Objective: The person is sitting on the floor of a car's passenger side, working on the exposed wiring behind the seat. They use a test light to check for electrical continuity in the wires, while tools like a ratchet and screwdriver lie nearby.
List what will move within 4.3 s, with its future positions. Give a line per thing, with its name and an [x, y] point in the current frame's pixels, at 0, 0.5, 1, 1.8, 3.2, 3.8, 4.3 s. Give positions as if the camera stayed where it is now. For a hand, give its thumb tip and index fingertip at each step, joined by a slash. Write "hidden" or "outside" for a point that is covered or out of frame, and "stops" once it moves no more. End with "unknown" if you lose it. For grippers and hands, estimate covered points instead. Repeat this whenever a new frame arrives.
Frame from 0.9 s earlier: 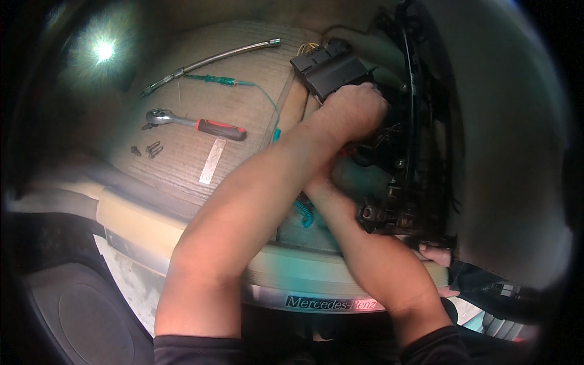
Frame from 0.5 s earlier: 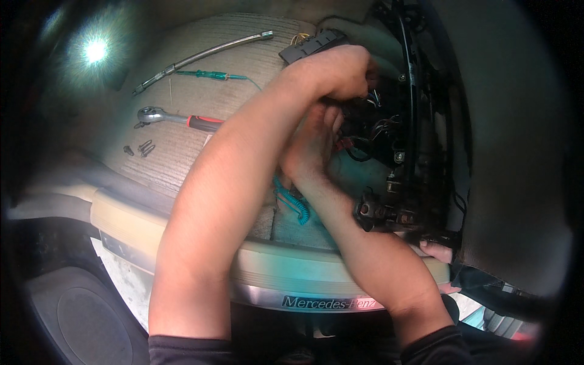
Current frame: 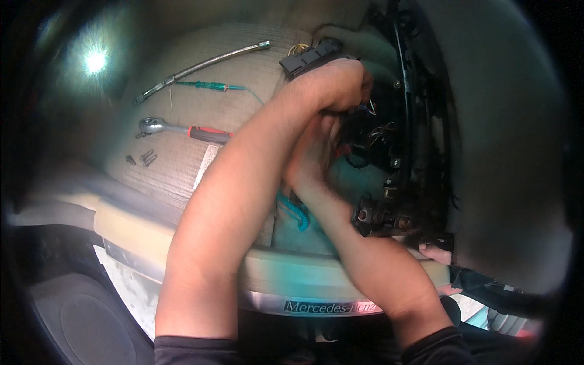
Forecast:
black electronic control module: [315, 62] [318, 61] [317, 61] [322, 70] stops
wiring harness with connectors: [374, 124] [375, 124] [376, 127] [376, 127] [377, 130] [385, 133] [381, 132]
left hand: [354, 98]/[362, 99] [359, 104]/[365, 104] [366, 98]/[363, 106] [356, 102]/[362, 100] [359, 109]/[359, 110] [366, 129]/[361, 125] [370, 122]/[365, 118]
right hand: [291, 140]/[315, 107] [288, 136]/[317, 104] [287, 132]/[321, 103] [275, 142]/[330, 110] [265, 144]/[321, 105] [278, 137]/[308, 108] [280, 131]/[307, 106]

